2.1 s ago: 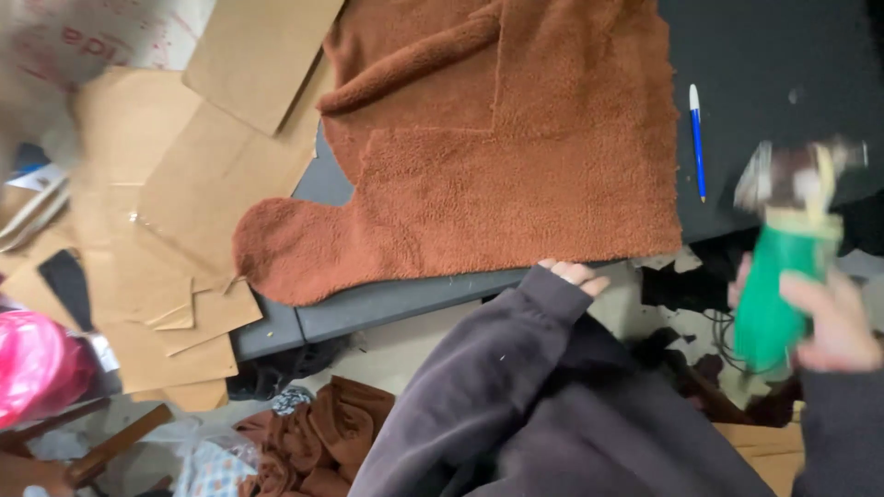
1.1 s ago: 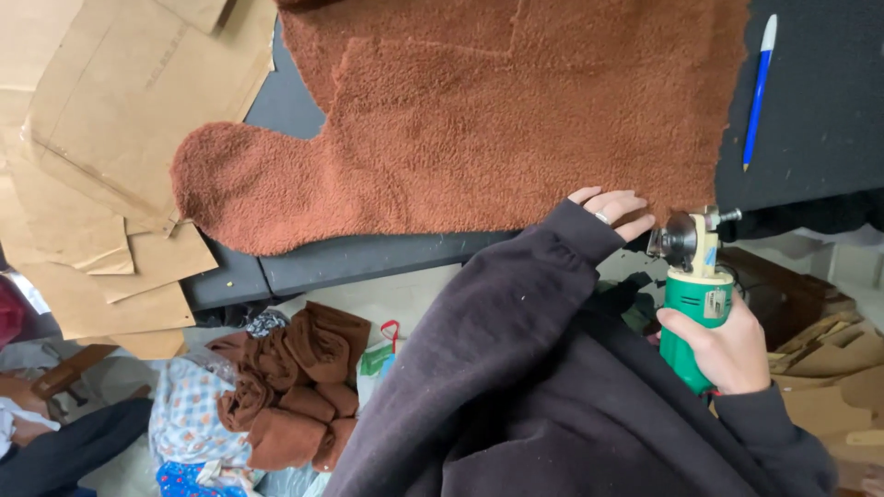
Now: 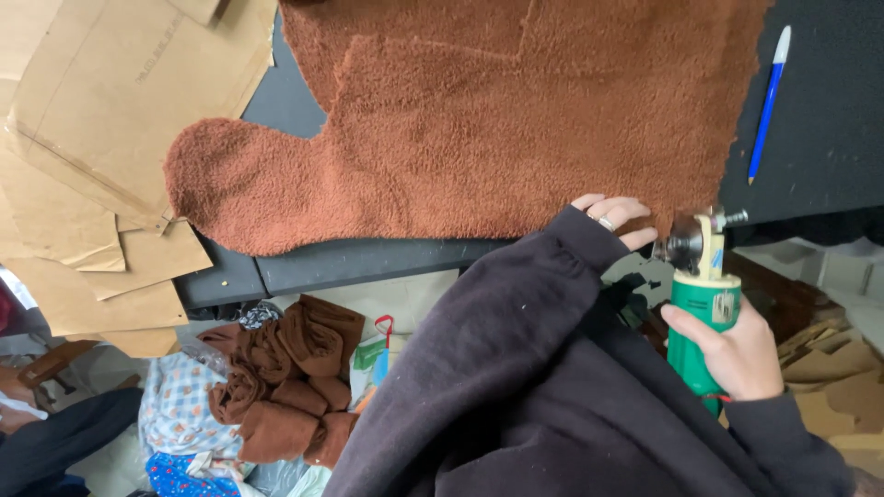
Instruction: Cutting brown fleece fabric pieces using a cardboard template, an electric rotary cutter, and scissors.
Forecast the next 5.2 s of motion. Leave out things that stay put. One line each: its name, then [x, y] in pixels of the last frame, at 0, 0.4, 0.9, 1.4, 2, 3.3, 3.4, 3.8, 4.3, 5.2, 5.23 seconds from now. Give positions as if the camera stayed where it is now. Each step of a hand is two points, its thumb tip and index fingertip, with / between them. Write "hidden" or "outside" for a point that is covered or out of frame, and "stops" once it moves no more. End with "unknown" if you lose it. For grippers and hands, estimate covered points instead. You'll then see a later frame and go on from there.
green electric rotary cutter: [702, 301] [709, 286] [709, 312] [720, 349] [705, 304] [721, 270] [724, 264] [730, 239] [737, 211] [746, 194] [746, 195]
left hand: [630, 252]/[657, 233] [629, 252]/[656, 237] [632, 259]/[658, 244] [636, 239]/[653, 229] [627, 244]/[660, 226] [633, 244]/[665, 226] [633, 246]/[667, 226] [635, 249]/[667, 226] [634, 247]/[667, 228] [631, 268]/[662, 248] [629, 269]/[660, 251]
right hand: [673, 308]/[686, 298] [675, 291]/[688, 283] [681, 323]/[693, 314] [690, 368]/[707, 345] [674, 318]/[696, 300] [687, 278]/[700, 267] [689, 271]/[700, 262] [696, 246]/[707, 237] [701, 219]/[711, 212] [709, 201]/[718, 195] [710, 202]/[719, 195]

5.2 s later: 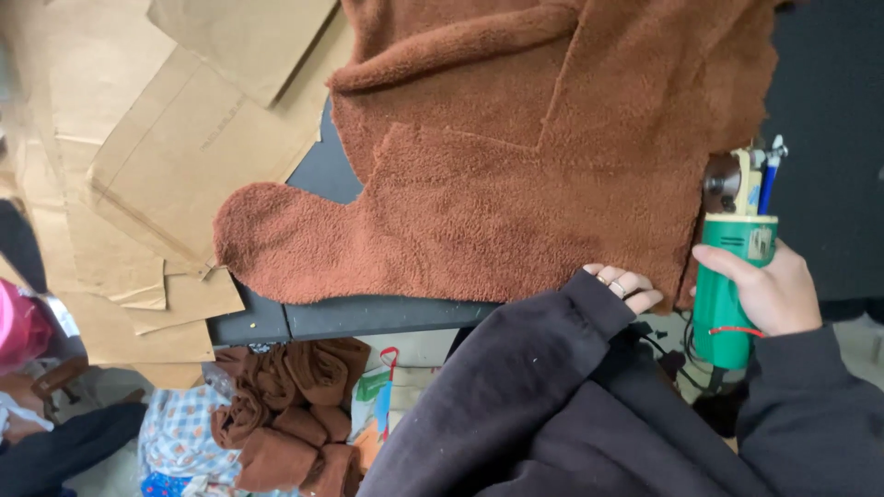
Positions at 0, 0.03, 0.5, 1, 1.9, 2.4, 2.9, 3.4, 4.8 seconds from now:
green electric rotary cutter: [735, 248] [736, 250] [726, 236] [770, 141] [664, 92] [610, 84] [589, 66] [525, 57] [431, 83]
left hand: [630, 310]/[659, 293] [628, 311]/[657, 295] [645, 233]/[641, 217] [610, 206]/[638, 175] [595, 192]/[620, 159] [616, 178]/[638, 146] [485, 185]/[486, 157] [461, 178]/[460, 148] [465, 168]/[465, 137]
right hand: [701, 254]/[710, 247] [701, 254]/[711, 247] [689, 241]/[706, 229] [778, 188]/[785, 134] [699, 130]/[672, 78] [644, 122]/[622, 71] [616, 105]/[588, 52] [560, 96]/[528, 45] [465, 114]/[436, 71]

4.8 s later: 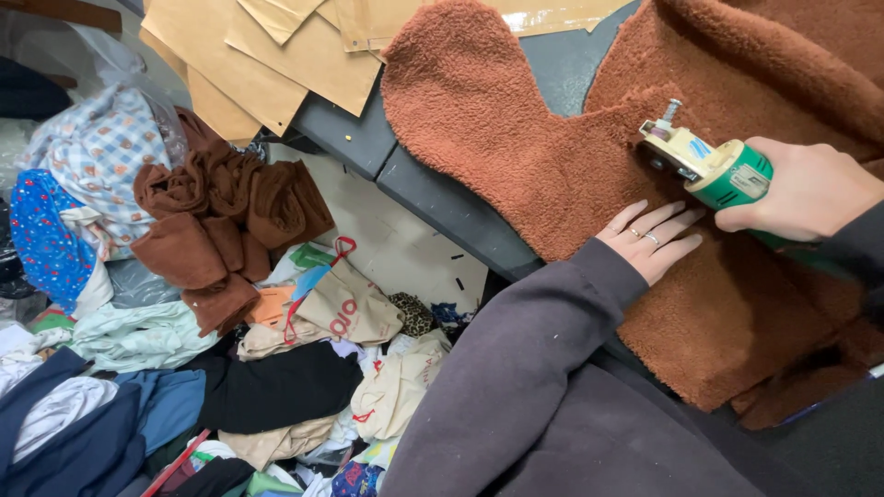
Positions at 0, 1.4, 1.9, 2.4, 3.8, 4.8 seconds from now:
green electric rotary cutter: [725, 174] [661, 129] [633, 411] [479, 362] [550, 320] [524, 311]
left hand: [669, 251]/[699, 236] [605, 204]/[615, 150] [506, 173]/[537, 163] [462, 264]/[499, 257] [471, 259]/[497, 260] [534, 152]/[525, 152]
right hand: [722, 224]/[733, 168] [644, 165]/[680, 108] [587, 407]/[630, 377] [446, 357]/[474, 356] [520, 321]/[561, 304] [493, 317]/[539, 300]

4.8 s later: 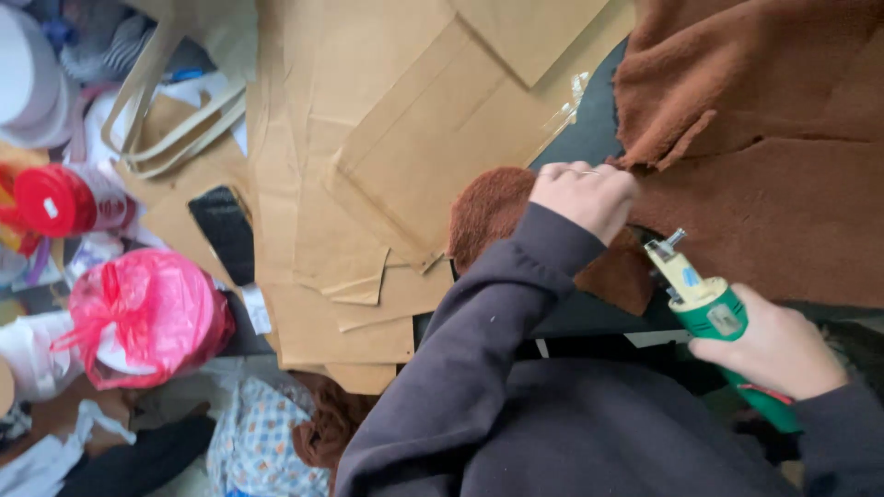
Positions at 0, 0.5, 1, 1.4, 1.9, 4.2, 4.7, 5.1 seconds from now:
green electric rotary cutter: [716, 318] [660, 319] [661, 302] [666, 279] [677, 258] hidden hidden hidden
rounded brown fleece scrap: [511, 214] [528, 220] [533, 220] [533, 220] [533, 220] [480, 340] [298, 331] hidden
left hand: [610, 198]/[602, 203] [601, 228]/[626, 211] [602, 241]/[628, 215] [602, 243]/[629, 216] [605, 242]/[632, 217] [464, 359]/[461, 357] [347, 358]/[323, 366] [473, 298]/[465, 292]
right hand: [697, 345]/[716, 297] [629, 314]/[651, 304] [629, 295]/[647, 287] [637, 273]/[649, 269] [648, 248]/[663, 245] unknown

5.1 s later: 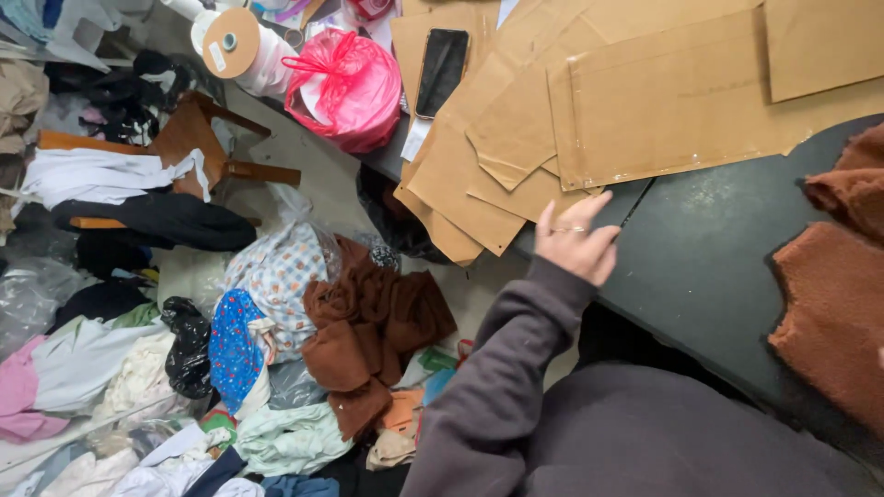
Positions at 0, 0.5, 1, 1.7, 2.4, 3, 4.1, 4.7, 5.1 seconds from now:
red-handled scissors: hidden [611, 174] [663, 198] [705, 261] outside outside [839, 491] [799, 475] [781, 457]
brown fleece garment panel: [836, 311] [836, 311] [836, 311] [836, 311] outside [813, 345] outside stops
large taped cardboard template: [684, 99] [697, 59] [694, 107] stops
left hand: [586, 235]/[588, 223] [613, 127]/[617, 116] [617, 242]/[626, 236] [674, 274]/[685, 271] [717, 307]/[710, 285] [778, 403]/[778, 393] [797, 410]/[815, 442] [773, 399]/[790, 435] [772, 397]/[789, 435]

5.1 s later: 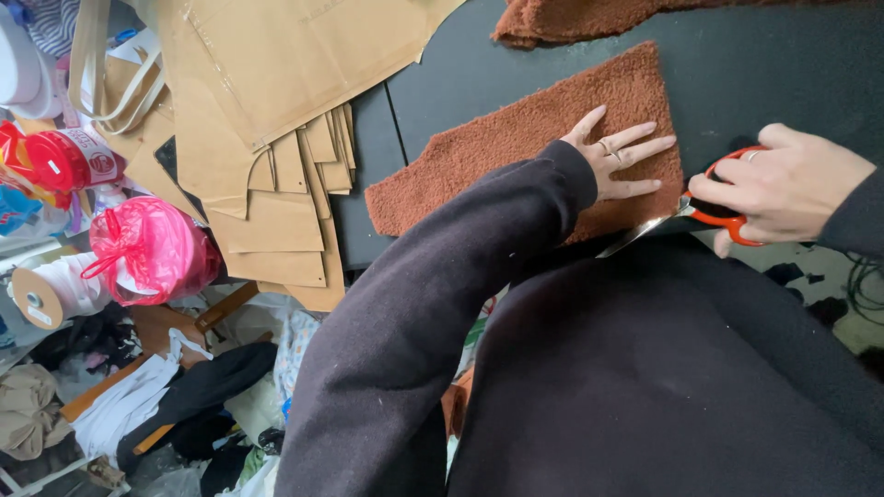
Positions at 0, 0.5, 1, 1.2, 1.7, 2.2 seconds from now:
red-handled scissors: [682, 208] [652, 220] [625, 226] [609, 229] [581, 233] [544, 243]
left hand: [608, 183]/[655, 195] [603, 179]/[660, 190] [602, 172]/[655, 178] [593, 168]/[665, 162] [551, 198]/[653, 147] [552, 192]/[637, 141]
right hand: [725, 248]/[711, 188] [698, 244]/[680, 201] [658, 246]/[643, 212] [637, 251]/[623, 211] [621, 254]/[602, 213] [585, 264]/[565, 227]

